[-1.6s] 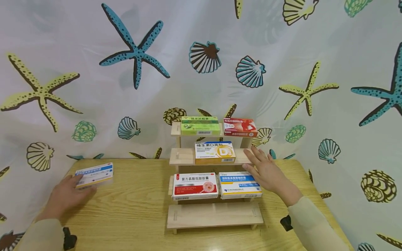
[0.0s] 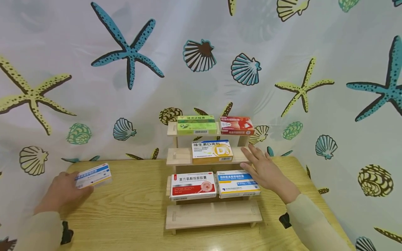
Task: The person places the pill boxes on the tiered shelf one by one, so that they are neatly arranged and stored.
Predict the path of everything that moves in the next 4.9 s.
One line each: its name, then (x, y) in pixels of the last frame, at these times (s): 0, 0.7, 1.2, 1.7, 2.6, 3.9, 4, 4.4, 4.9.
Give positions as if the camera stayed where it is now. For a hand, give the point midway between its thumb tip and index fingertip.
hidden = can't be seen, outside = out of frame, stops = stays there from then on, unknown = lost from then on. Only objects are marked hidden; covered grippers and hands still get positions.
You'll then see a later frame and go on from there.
white and blue pill box: (93, 176) (92, 178) (91, 178) (89, 184) (119, 209) (160, 225) (164, 225) (180, 223) (199, 221)
left hand: (87, 175) (85, 178) (84, 179) (81, 183) (106, 205) (145, 218) (149, 218) (164, 216) (179, 212)

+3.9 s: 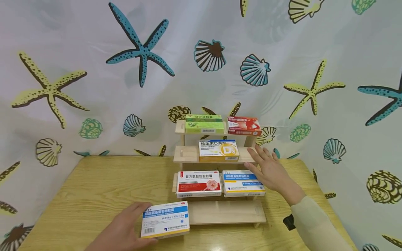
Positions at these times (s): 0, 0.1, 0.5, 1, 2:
white and blue pill box: (165, 220) (169, 221) (185, 219) (203, 218) hidden
left hand: (151, 212) (155, 213) (170, 211) (184, 208) unknown

